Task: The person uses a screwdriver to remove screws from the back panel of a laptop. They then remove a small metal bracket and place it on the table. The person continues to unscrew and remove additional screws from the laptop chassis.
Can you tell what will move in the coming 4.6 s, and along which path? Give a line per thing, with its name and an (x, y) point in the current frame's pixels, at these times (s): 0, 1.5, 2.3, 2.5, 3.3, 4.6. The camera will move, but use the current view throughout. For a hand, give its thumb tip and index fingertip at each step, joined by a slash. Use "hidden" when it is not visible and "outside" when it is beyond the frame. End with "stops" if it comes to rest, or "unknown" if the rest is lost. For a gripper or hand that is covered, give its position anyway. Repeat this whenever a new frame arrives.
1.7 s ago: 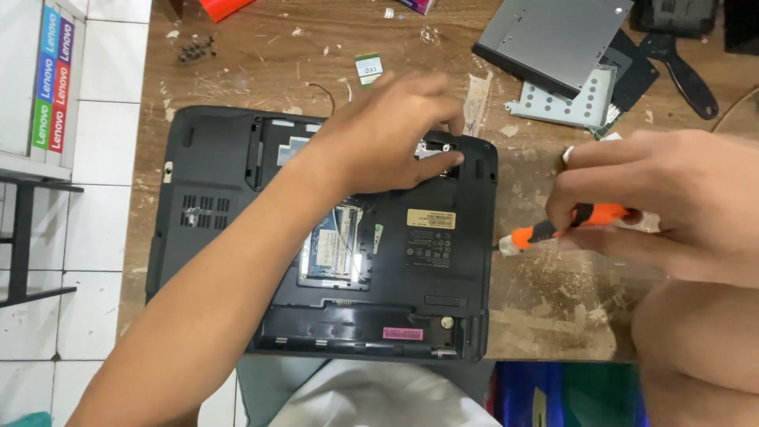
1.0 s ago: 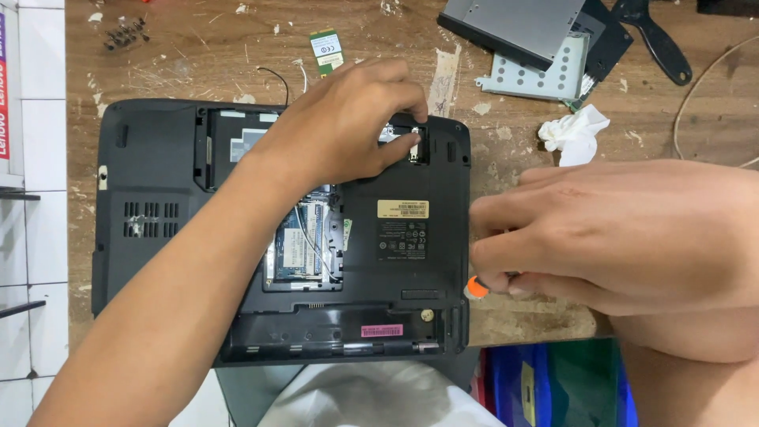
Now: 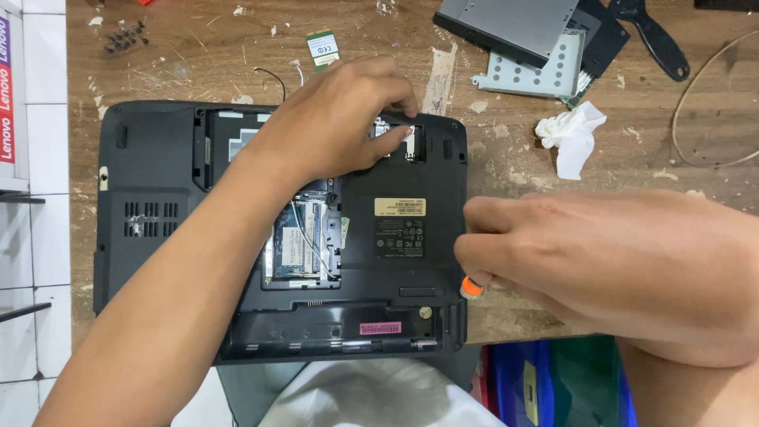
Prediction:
left hand: (403, 133)/(405, 118) (501, 336)/(514, 306) (511, 322)/(509, 299) (514, 332)/(490, 315) (470, 337)/(475, 332) (481, 355)/(476, 337)
right hand: (603, 301)/(544, 299) (471, 310)/(507, 328) (501, 282)/(534, 316) (509, 285)/(531, 325) (485, 279)/(522, 301) (486, 272)/(514, 283)

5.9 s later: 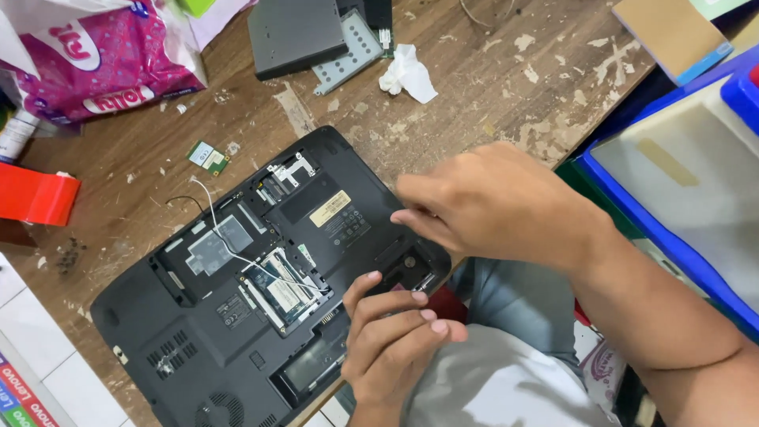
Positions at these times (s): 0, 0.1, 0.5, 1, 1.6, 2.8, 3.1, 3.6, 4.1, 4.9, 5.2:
left hand: (462, 327)/(447, 331) (462, 327)/(447, 332) (459, 305)/(447, 310) (457, 289)/(451, 294) (445, 280)/(446, 283) (440, 260)/(420, 268) (405, 249)/(390, 248) (418, 245)/(403, 232) (422, 246)/(411, 232) (428, 252)/(414, 234) (429, 250)/(418, 234)
right hand: (400, 214)/(440, 206) (401, 214)/(443, 207) (402, 214)/(448, 205) (407, 211)/(451, 204) (401, 215)/(446, 207) (419, 217)/(477, 200) (424, 228)/(458, 212) (435, 225)/(436, 209) (455, 216)/(454, 225) (457, 226)/(444, 228) (430, 230)/(457, 223)

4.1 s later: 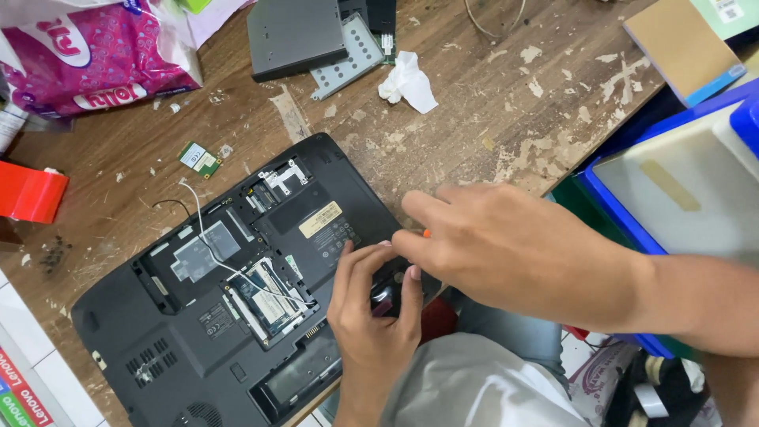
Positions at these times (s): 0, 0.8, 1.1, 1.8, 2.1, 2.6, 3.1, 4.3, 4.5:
orange and black screwdriver: (427, 235) (428, 238) (428, 239) (429, 240) (430, 241) (423, 248) (414, 257) (413, 246) (411, 254)
left hand: (409, 267)/(399, 251) (416, 272)/(403, 253) (417, 270)/(406, 253) (423, 270)/(411, 250) (438, 264)/(426, 231) (394, 232)/(400, 231) (416, 244)/(416, 234) stops
right hand: (445, 237)/(443, 247) (446, 248)/(433, 250) (419, 250)/(447, 244) (435, 225)/(444, 243) (449, 237)/(437, 252) (400, 261)/(393, 260) (428, 255)/(402, 247) (416, 249)/(409, 227) (430, 259)/(408, 243)

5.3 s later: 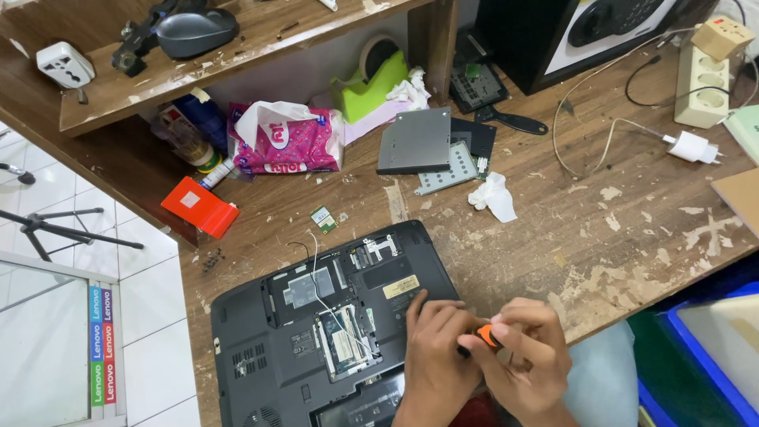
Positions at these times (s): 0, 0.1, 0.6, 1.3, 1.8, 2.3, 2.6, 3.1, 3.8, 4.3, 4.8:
right hand: (470, 336)/(498, 328) (467, 335)/(495, 325) (474, 337)/(504, 322) (475, 326)/(501, 318) (461, 339)/(477, 324) (478, 332)/(491, 311) (476, 332)/(487, 314) (469, 333)/(491, 320) (485, 333)/(494, 311) (484, 330)/(490, 305) (482, 336)/(488, 313)

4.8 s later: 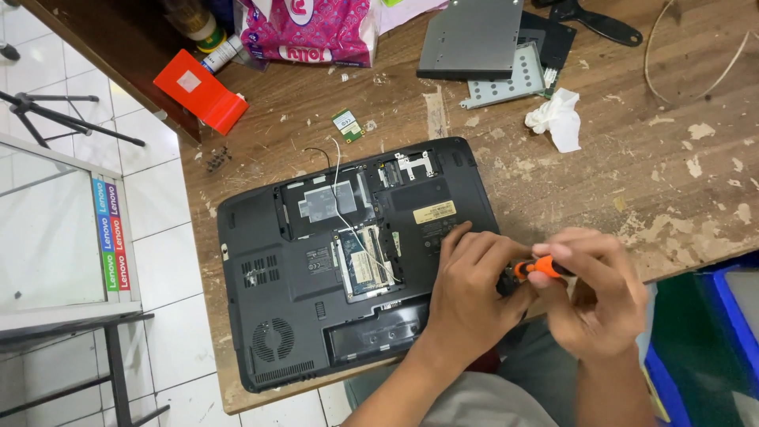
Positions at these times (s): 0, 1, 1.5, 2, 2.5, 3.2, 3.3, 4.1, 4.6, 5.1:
orange and black screwdriver: (540, 268) (545, 277) (548, 273) (556, 269) (531, 260) (536, 264) (539, 273) (534, 271) (543, 270) (556, 262)
left hand: (536, 277)/(522, 267) (536, 269)/(522, 271) (536, 277)/(513, 272) (532, 280)/(511, 271) (539, 276)/(517, 257) (539, 274)/(530, 262) (547, 277)/(522, 271) (541, 275)/(520, 254) (536, 271)/(522, 261) (564, 292)/(528, 242)
right hand: (537, 273)/(557, 249) (525, 267)/(551, 253) (538, 265)/(563, 246) (546, 259)/(568, 241) (547, 261)/(559, 237) (544, 272)/(553, 235) (523, 274)/(555, 248) (542, 275)/(542, 247) (543, 275)/(546, 250) (561, 266)/(595, 236)

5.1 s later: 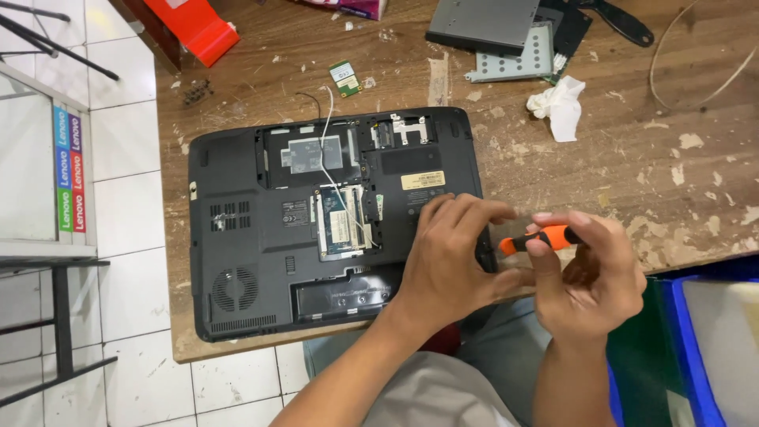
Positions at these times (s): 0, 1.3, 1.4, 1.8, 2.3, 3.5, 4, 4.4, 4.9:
orange and black screwdriver: (536, 241) (577, 232) (577, 232) (576, 232) (578, 233) (573, 221) stops
left hand: (539, 272)/(511, 219) (512, 239)/(517, 229) (511, 237)/(513, 224) (507, 237)/(498, 210) (255, 177)/(209, 168) (188, 60)/(184, 54) (192, 57)/(197, 34) (193, 52)/(202, 27) (126, 42)/(122, 34)
right hand: (540, 246)/(580, 218) (607, 226)/(636, 215) (606, 226)/(635, 215) (605, 225)/(636, 214) (603, 221)/(638, 212) (602, 198)/(586, 201) stops

